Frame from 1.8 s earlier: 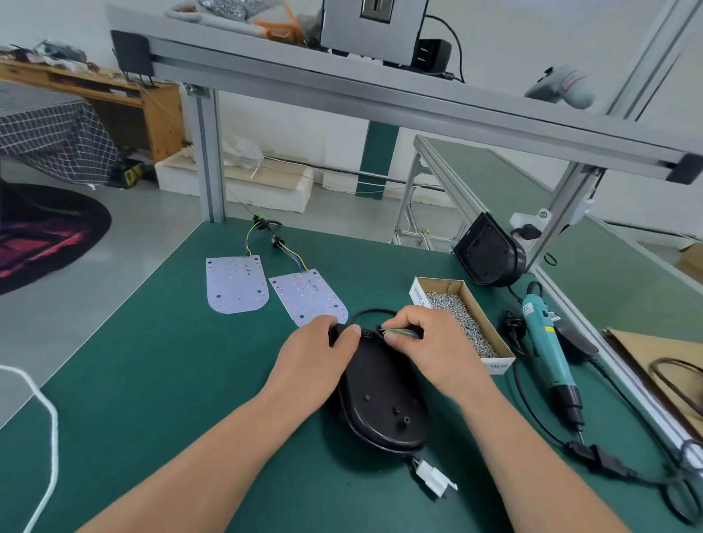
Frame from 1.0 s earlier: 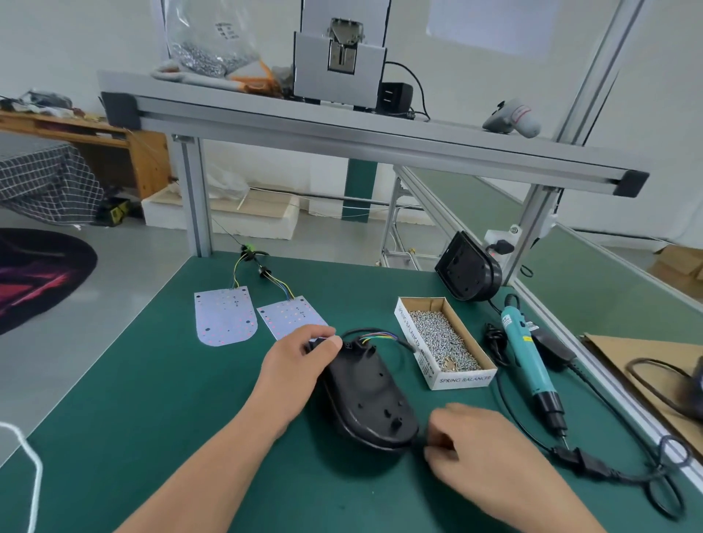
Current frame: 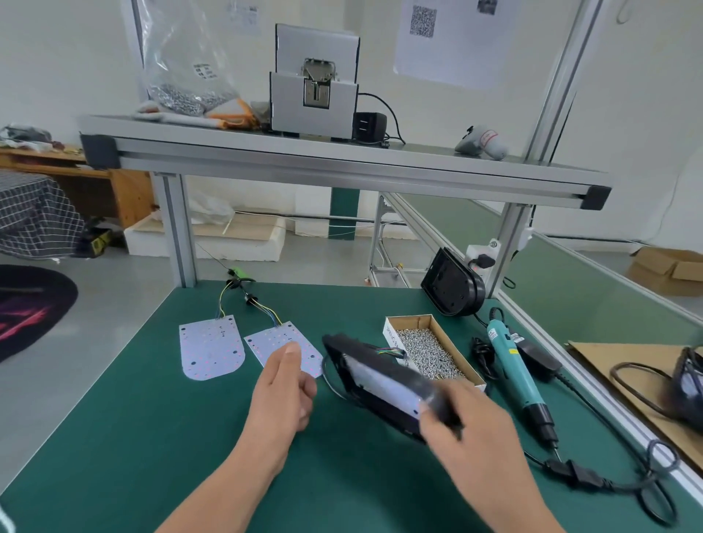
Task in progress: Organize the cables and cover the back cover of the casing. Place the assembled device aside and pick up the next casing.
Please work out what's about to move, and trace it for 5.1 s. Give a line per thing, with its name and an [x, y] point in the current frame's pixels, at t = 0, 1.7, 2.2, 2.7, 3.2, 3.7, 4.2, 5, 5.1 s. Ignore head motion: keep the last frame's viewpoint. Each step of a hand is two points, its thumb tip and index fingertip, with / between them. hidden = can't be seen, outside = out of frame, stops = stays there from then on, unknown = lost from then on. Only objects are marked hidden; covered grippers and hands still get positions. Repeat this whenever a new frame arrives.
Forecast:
black casing with fitted LED board and cable: [387, 387] outside outside outside stops
left hand: [296, 351]/[306, 364] [318, 387]/[333, 369] [321, 402]/[344, 379] [352, 382]/[362, 377] [431, 368]/[438, 367] [404, 354]/[422, 339] [386, 358]/[397, 349] [376, 346]/[385, 340] [363, 340]/[372, 334]
right hand: [421, 408]/[419, 403] outside outside [664, 379]/[649, 386] [496, 353]/[488, 369] [461, 307]/[450, 303] [480, 317]/[468, 320] [468, 320]/[460, 312] [463, 330]/[457, 321]

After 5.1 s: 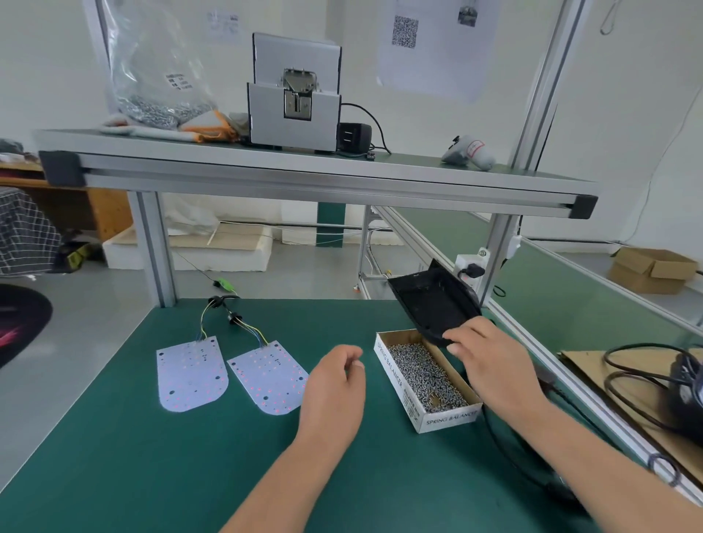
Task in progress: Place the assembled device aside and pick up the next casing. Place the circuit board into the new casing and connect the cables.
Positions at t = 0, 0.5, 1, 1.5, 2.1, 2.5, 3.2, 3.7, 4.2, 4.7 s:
black plastic casing shell: [435, 301] [373, 429] [366, 421] [376, 449] stops
white LED circuit board with cable: [191, 374] [191, 374] [187, 388] [175, 392] [186, 397] [184, 404] [210, 404] [252, 366] [262, 394] [302, 416]
left hand: [353, 361]/[363, 355] [204, 372]/[156, 370] [158, 405]/[164, 384] [144, 419]/[150, 404] [196, 405]/[157, 398] [197, 390]/[177, 384] [214, 354]/[240, 348] [230, 336]/[261, 336] [267, 365]/[282, 375] [299, 386]/[322, 392]
right hand: [457, 346]/[450, 337] [386, 522]/[386, 521] [334, 490]/[346, 479] [194, 394]/[227, 373] [196, 407]/[225, 365] [205, 385]/[232, 359] [312, 329]/[313, 332] [303, 370]/[316, 372] [425, 332]/[425, 321] [430, 338]/[413, 336]

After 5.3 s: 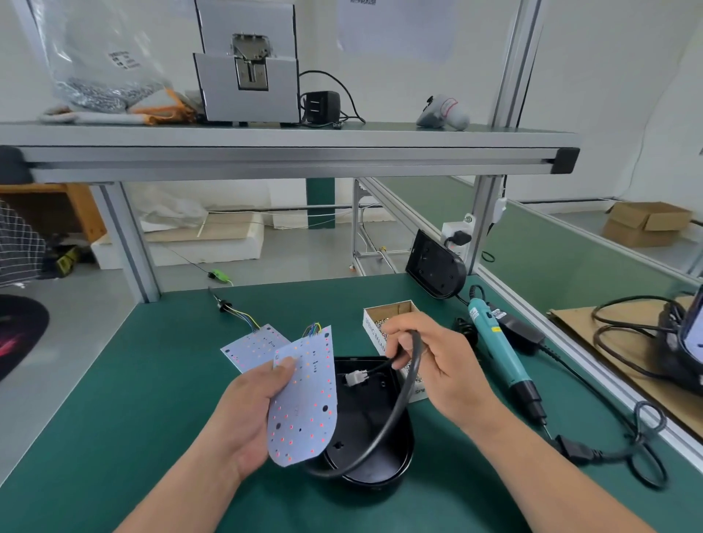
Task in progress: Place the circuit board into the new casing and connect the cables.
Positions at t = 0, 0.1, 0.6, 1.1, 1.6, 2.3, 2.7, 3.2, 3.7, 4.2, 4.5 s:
black plastic casing shell: [370, 422] [370, 422] [368, 418] [364, 403] [372, 406] [369, 411] [368, 416] [389, 423] [338, 408] [321, 416] [332, 413]
white LED circuit board with cable: [302, 397] [301, 397] [304, 390] [299, 383] [306, 385] [302, 389] [303, 389] [338, 392] [375, 392] [380, 409] [381, 403]
left hand: [292, 362]/[315, 370] [292, 361]/[314, 370] [289, 358]/[308, 353] [283, 352]/[303, 343] [290, 351]/[308, 340] [290, 354]/[309, 339] [288, 353]/[307, 344] [294, 334]/[305, 321] [317, 383]/[332, 362] [293, 356]/[299, 368] [311, 369]/[307, 374]
right hand: [404, 329]/[384, 325] [398, 336]/[378, 331] [371, 356]/[371, 352] [373, 359]/[361, 360] [362, 350]/[358, 345] [359, 354]/[344, 347] [374, 370]/[363, 364] [360, 338]/[359, 360] [377, 337]/[366, 353] [373, 344]/[363, 356] [377, 335]/[354, 349]

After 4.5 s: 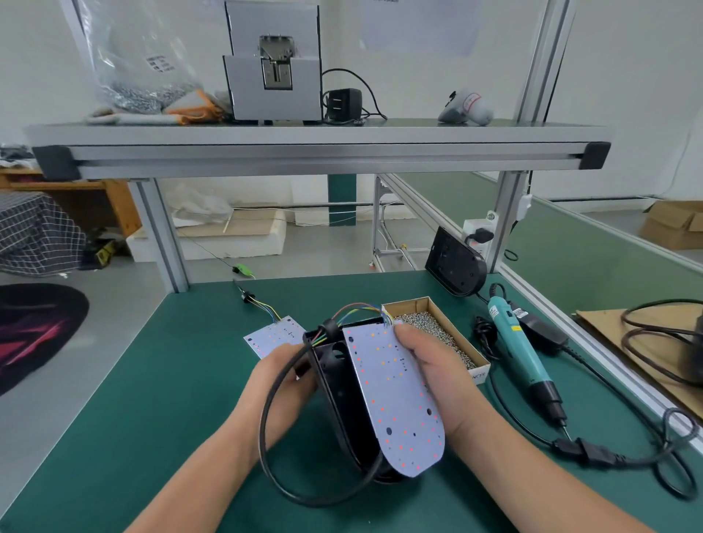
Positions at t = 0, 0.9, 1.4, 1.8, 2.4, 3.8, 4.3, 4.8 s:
black plastic casing shell: [347, 404] [374, 395] [413, 348] [389, 367] [336, 431] [351, 416] [345, 427] [351, 430]
white LED circuit board with cable: [395, 397] [410, 380] [445, 345] [423, 365] [366, 422] [393, 413] [393, 410] [423, 431]
left hand: [328, 361]/[325, 365] [308, 335]/[286, 357] [314, 387]/[299, 382] [294, 351]/[287, 344] [341, 358]/[328, 343] [308, 350]/[306, 338] [312, 401]/[319, 378] [301, 362]/[305, 373]
right hand: [393, 330]/[370, 343] [412, 319]/[394, 324] [456, 296]/[432, 299] [431, 309]/[410, 318] [372, 343]/[366, 356] [394, 342]/[380, 351] [384, 342]/[390, 365] [406, 363]/[372, 356]

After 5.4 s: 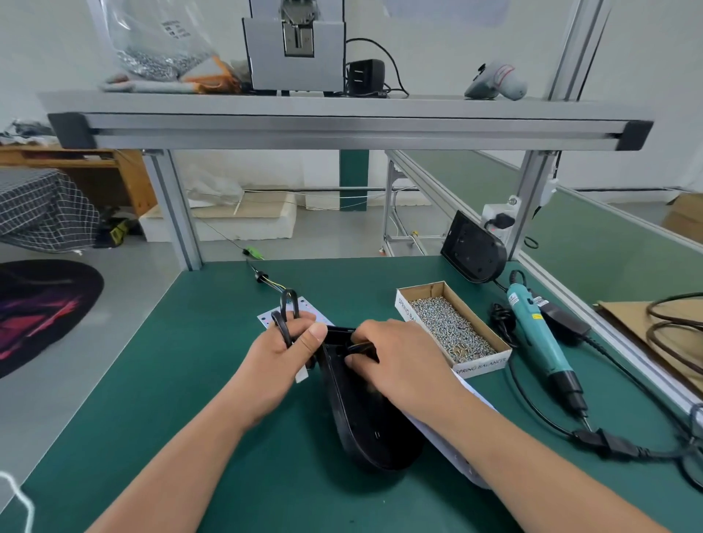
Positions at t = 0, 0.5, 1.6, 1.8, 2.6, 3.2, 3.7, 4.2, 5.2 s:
black plastic casing shell: [368, 409] [377, 411] [384, 419] [387, 425] [388, 413] [394, 422] [383, 392] [381, 375] [382, 354]
white LED circuit board with cable: [456, 437] [456, 437] [456, 437] [456, 437] [456, 437] [456, 437] [456, 437] [456, 437] [428, 394]
left hand: [318, 323]/[329, 335] [326, 329]/[338, 340] [346, 332]/[365, 335] [364, 337]/[371, 315] [351, 381]/[361, 373] [357, 400]/[346, 355] [342, 368]/[346, 354] [346, 355]/[358, 344] [395, 374]/[381, 333]
right hand: [345, 349]/[352, 335] [361, 350]/[349, 350] [353, 367]/[364, 376] [362, 372]/[358, 376] [367, 371]/[373, 382] [390, 347]/[369, 341] [400, 318]/[390, 328] [399, 318]/[402, 319] [411, 309]/[419, 308]

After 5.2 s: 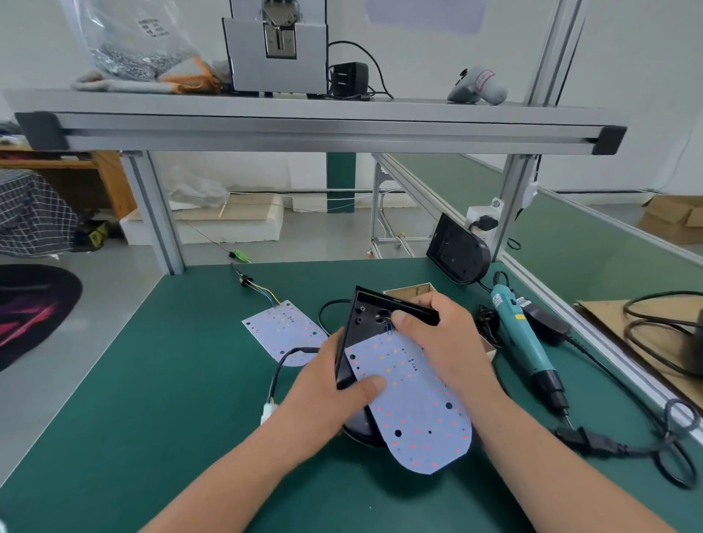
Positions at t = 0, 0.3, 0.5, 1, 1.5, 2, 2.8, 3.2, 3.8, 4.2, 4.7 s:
black plastic casing shell: [368, 357] [354, 355] [350, 350] [359, 347] [363, 353] [379, 359] [369, 378] [366, 370] [346, 354] [374, 379] [366, 389]
white LED circuit board with cable: [411, 400] [385, 384] [375, 373] [361, 350] [355, 353] [376, 359] [361, 380] [361, 370] [336, 355] [365, 378] [357, 388]
left hand: [381, 378]/[367, 336] [355, 365]/[350, 348] [349, 360]/[342, 344] [356, 344]/[346, 343] [351, 350]/[345, 349] [363, 367]/[355, 346] [365, 356]/[370, 342] [362, 355]/[358, 337] [349, 353]/[339, 327] [366, 368]/[363, 347] [353, 343]/[356, 342]
right hand: [397, 311]/[404, 311] [401, 314]/[414, 303] [392, 342]/[404, 326] [395, 320]/[401, 314] [394, 333]/[398, 327] [403, 300]/[406, 286] [383, 346]/[363, 330] [392, 332]/[373, 324] [366, 367]/[367, 335] [387, 317]/[389, 305] [374, 330]/[379, 317]

